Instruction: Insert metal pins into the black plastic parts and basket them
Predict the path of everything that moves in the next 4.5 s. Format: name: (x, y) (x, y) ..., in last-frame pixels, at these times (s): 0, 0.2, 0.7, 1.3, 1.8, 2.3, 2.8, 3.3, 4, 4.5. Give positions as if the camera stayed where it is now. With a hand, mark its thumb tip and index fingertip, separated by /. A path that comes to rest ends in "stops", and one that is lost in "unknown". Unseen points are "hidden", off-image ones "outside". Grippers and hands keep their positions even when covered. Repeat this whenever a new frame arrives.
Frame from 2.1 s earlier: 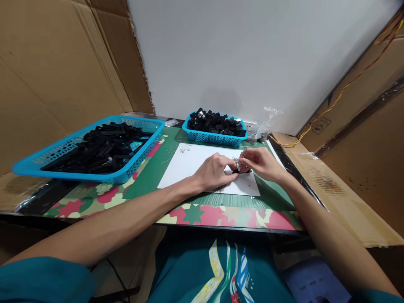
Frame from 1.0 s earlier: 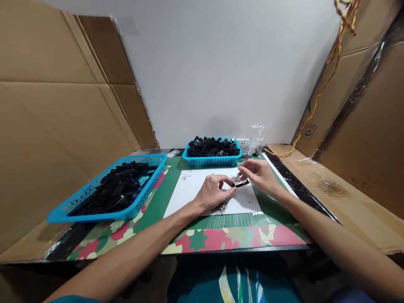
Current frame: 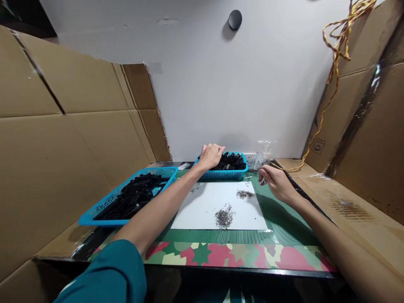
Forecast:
black plastic part: hidden hidden hidden hidden (176, 157) (241, 198) (241, 196) (243, 198) (245, 200) (244, 201)
left hand: (224, 148)/(223, 154) (191, 156)/(190, 161) (166, 189)/(167, 188) (162, 184)/(158, 183) (173, 160)/(169, 163) (239, 198)/(228, 194) (237, 198)/(244, 193) (245, 202)/(248, 197) (248, 207)/(249, 201) (248, 207)/(248, 202)
right hand: (260, 168)/(264, 180) (258, 176)/(259, 185) (253, 189)/(255, 194) (257, 193)/(259, 196) (255, 191)/(260, 194) (257, 194)/(260, 195) (252, 187)/(255, 189) (252, 194)/(255, 195) (251, 195)/(258, 197) (250, 195)/(256, 199)

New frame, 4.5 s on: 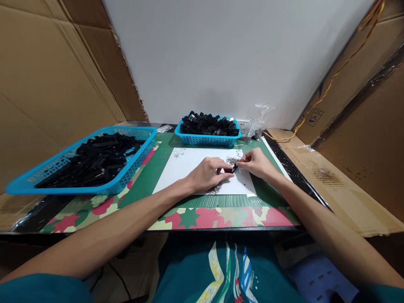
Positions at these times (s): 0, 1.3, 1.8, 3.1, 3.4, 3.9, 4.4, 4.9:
black plastic part: (231, 170) (233, 170) (233, 170) (231, 170) (232, 171) (233, 171) (231, 169) (203, 140)
left hand: (234, 176)/(235, 171) (234, 178)/(236, 175) (234, 178)/(237, 175) (231, 175)/(233, 177) (230, 175)/(233, 176) (230, 176)/(233, 177) (230, 173)/(233, 173) (211, 141)/(211, 140)
right hand: (236, 164)/(242, 168) (237, 164)/(242, 170) (239, 166)/(244, 171) (234, 154)/(243, 159) (232, 156)/(240, 160) (233, 157)/(241, 163) (234, 153)/(240, 161) (243, 147)/(237, 151)

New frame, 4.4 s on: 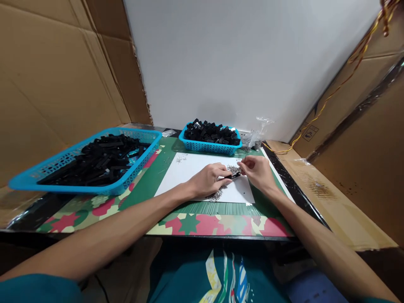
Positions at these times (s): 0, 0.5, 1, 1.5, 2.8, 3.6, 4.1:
black plastic part: (233, 176) (208, 146) (191, 131) (194, 145) (212, 155) (215, 147) (217, 147)
left hand: (232, 180)/(234, 180) (215, 148)/(216, 147) (189, 139)/(189, 137) (203, 145)/(206, 146) (218, 146)/(214, 157) (220, 152)/(213, 143) (220, 152)/(218, 144)
right hand: (236, 161)/(241, 168) (245, 155)/(239, 160) (210, 177)/(210, 179) (206, 179)/(206, 180) (215, 153)/(213, 158) (226, 151)/(219, 155) (222, 154)/(216, 157)

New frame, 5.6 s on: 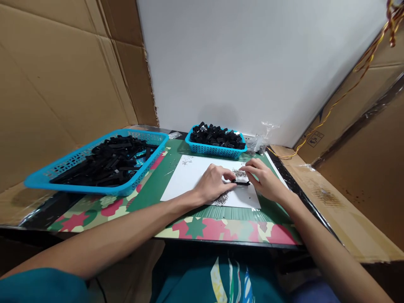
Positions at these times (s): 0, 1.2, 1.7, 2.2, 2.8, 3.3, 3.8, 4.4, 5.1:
black plastic part: (240, 183) (237, 180) (209, 131) hidden hidden hidden hidden hidden hidden
black plastic part: hidden hidden hidden hidden hidden hidden (91, 145) (223, 162) (225, 164)
left hand: (236, 184)/(238, 181) (234, 184)/(236, 184) (216, 132)/(213, 131) (231, 130)/(227, 131) (182, 117)/(180, 123) (121, 157)/(113, 154) (108, 152)/(101, 151) (227, 160)/(225, 160) (231, 155)/(224, 160)
right hand: (247, 172)/(238, 172) (237, 174)/(238, 181) (251, 163)/(248, 165) (248, 165)/(245, 170) (259, 162)/(253, 166) (247, 175)/(248, 179) (248, 178)/(250, 181) (251, 175)/(253, 175) (255, 171)/(253, 173)

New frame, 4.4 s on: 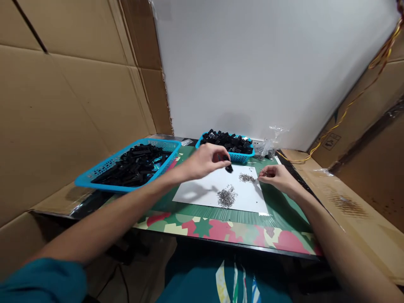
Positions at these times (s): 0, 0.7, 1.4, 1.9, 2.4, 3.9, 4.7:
black plastic part: (228, 166) (231, 168) (234, 169) (235, 171) (235, 171) (240, 170) (242, 169)
left hand: (232, 163)/(230, 164) (236, 159)/(231, 163) (238, 160)/(237, 163) (238, 161)/(238, 164) (237, 162)/(238, 165) (250, 176)/(248, 179) (249, 173)/(247, 178)
right hand: (258, 178)/(260, 178) (262, 175)/(260, 176) (264, 177)/(258, 178) (262, 175)/(258, 175) (266, 175)/(258, 175) (249, 177)/(251, 170) (246, 174)/(246, 173)

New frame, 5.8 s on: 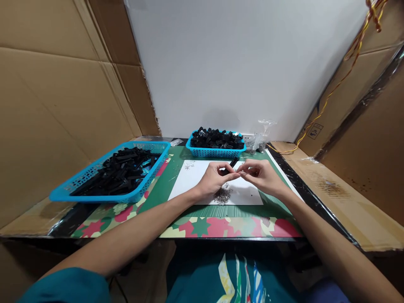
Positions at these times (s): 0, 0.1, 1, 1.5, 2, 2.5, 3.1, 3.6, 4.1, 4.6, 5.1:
black plastic part: (231, 165) (232, 165) (238, 179) (238, 179) (236, 176) (236, 178) (234, 177) (228, 166) (237, 172) (236, 169) (238, 173)
left hand: (244, 176)/(235, 177) (243, 175)/(237, 176) (239, 171)/(235, 177) (239, 172)/(236, 178) (237, 170)/(233, 175) (237, 169)/(233, 175) (237, 172)/(239, 177) (238, 167)/(233, 169) (243, 170)/(237, 178) (244, 175)/(238, 178) (240, 174)/(243, 174)
right hand: (237, 173)/(238, 177) (238, 172)/(238, 176) (242, 178)/(248, 179) (244, 179)/(246, 181) (244, 177)/(245, 180) (243, 178)/(245, 182) (246, 178)/(247, 179) (245, 167)/(247, 170) (239, 174)/(242, 174) (240, 172)/(242, 176) (247, 174)/(248, 180)

